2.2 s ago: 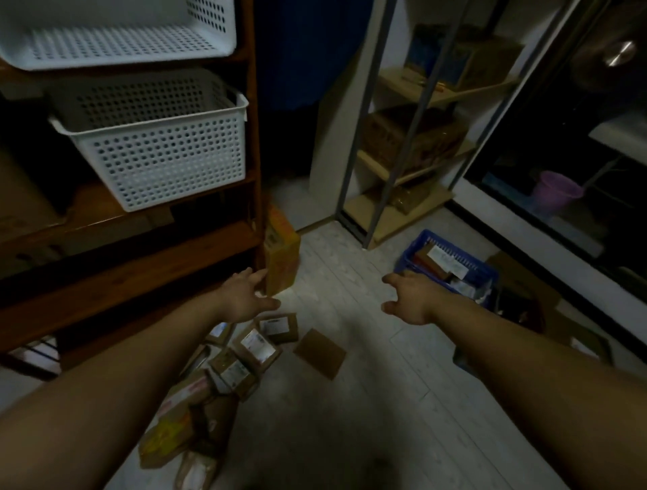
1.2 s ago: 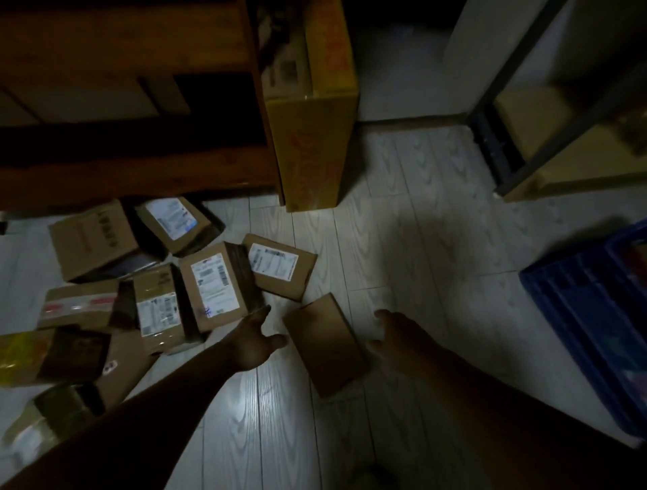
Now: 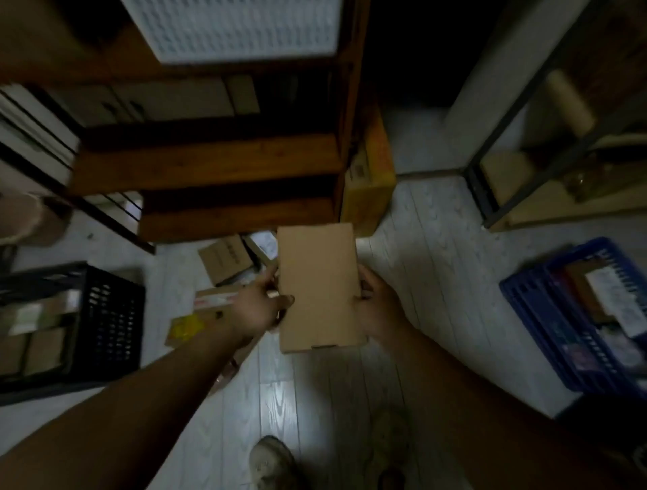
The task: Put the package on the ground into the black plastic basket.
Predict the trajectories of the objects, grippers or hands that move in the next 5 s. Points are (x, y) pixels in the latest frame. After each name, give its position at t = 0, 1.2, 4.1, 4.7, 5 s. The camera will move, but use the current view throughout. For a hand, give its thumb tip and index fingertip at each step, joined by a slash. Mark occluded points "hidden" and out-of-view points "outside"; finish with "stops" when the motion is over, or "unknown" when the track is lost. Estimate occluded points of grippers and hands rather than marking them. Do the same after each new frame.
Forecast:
flat plain cardboard box: (319, 288) hidden (83, 344) stops

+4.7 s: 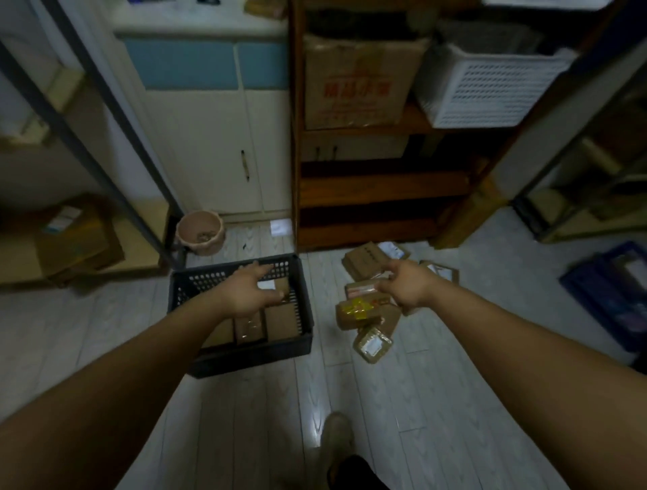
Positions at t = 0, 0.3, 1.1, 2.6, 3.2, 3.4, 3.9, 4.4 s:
cardboard box with red-and-white tape: (364, 290) (364, 290) (364, 290) (369, 289) (373, 263) (374, 248) (360, 197) (256, 211)
left hand: (290, 297)/(275, 269) (371, 276)/(354, 235) (436, 238)/(410, 218) (363, 291)/(358, 290) (358, 259)/(352, 262) (352, 241)/(348, 249) (319, 188)/(311, 188) (224, 188)/(185, 174)
right hand: (373, 281)/(380, 265) (477, 276)/(484, 253) (530, 245)/(529, 236) (380, 289)/(382, 285) (388, 254)/(394, 253) (398, 232)/(402, 234) (391, 181)/(389, 175) (281, 198)/(287, 191)

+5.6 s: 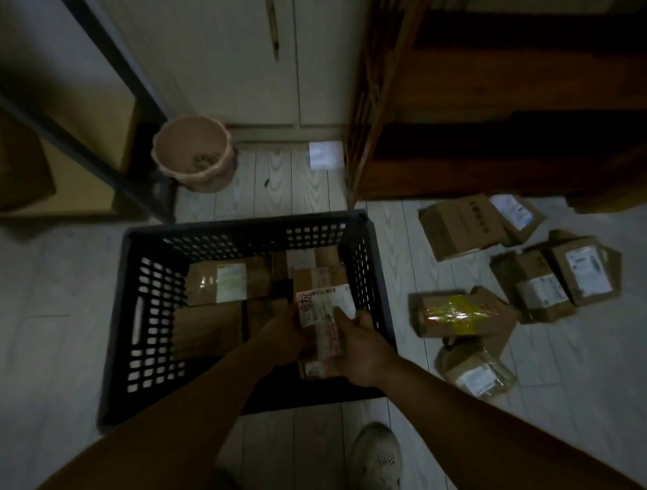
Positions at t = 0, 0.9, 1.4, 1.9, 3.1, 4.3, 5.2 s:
cardboard box with red-and-white tape: (323, 315) (337, 312) stops
cardboard box with large white label and blue mark: (584, 270) (584, 270) (584, 270) (584, 270) (584, 270) (639, 253) hidden
left hand: (316, 340)/(307, 305) (300, 365)/(280, 330) unknown
right hand: (316, 362)/(338, 302) (353, 356)/(362, 345) unknown

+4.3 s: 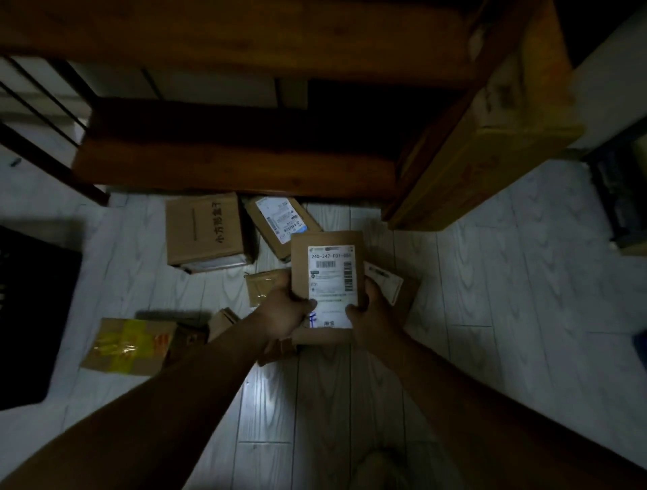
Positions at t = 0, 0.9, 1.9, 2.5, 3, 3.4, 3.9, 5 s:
cardboard box with large white label and blue mark: (328, 286) hidden hidden hidden outside outside outside outside

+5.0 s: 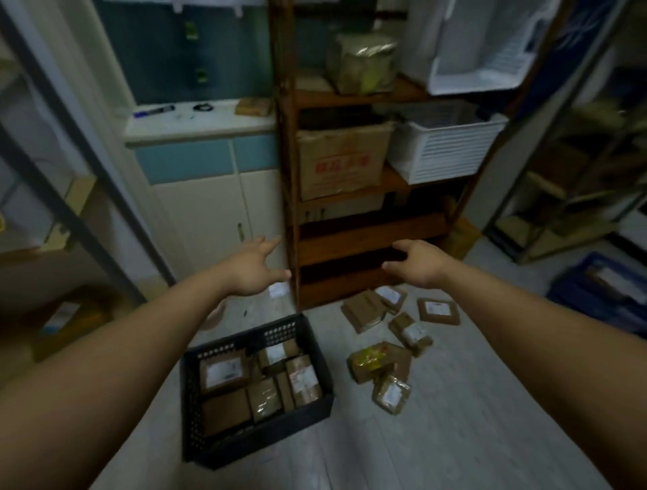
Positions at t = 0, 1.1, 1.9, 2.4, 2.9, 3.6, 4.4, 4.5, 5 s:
narrow taped box with barcode label: (410, 332) (410, 332) (410, 332) (409, 336) (414, 319) (442, 233) (345, 287) (330, 293) (265, 276)
left hand: (290, 272)/(277, 233) (475, 251)/(450, 238) (441, 307)/(427, 307) (416, 325)/(402, 333) (425, 318)/(418, 313) (459, 239)/(446, 228) (353, 314)/(320, 253) (334, 317)/(305, 257) (263, 287)/(246, 247)
right hand: (380, 259)/(394, 237) (554, 253)/(554, 241) (464, 296)/(458, 291) (421, 328)/(417, 326) (429, 316)/(422, 312) (469, 212)/(466, 189) (391, 297)/(358, 239) (371, 297)/(340, 245) (291, 280)/(274, 244)

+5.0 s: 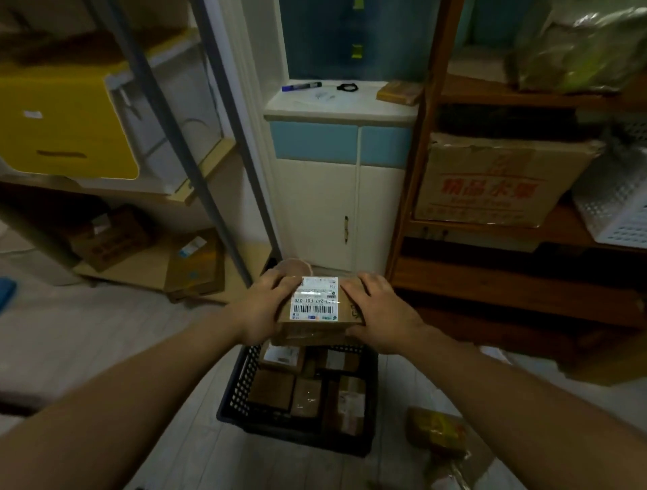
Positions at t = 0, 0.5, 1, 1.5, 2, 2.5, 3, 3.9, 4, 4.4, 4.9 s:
narrow taped box with barcode label: (318, 307) (324, 320) (333, 353) (340, 354) stops
left hand: (303, 325)/(306, 267) (306, 328)/(315, 296) (319, 360)/(324, 337) (322, 367)/(328, 344) (301, 350)/(300, 322) (343, 347)/(347, 296) outside/(588, 383) (475, 412)/(448, 375) (466, 406)/(442, 373) (446, 411)/(427, 390) (433, 420)/(421, 419)
right hand: (342, 328)/(341, 274) (335, 335)/(339, 301) (341, 365)/(344, 340) (348, 373)/(350, 346) (358, 354)/(367, 329) (464, 416)/(488, 384) outside (635, 475)/(634, 450) (589, 445)/(588, 425) (500, 419)/(501, 402) (460, 438)/(469, 428)

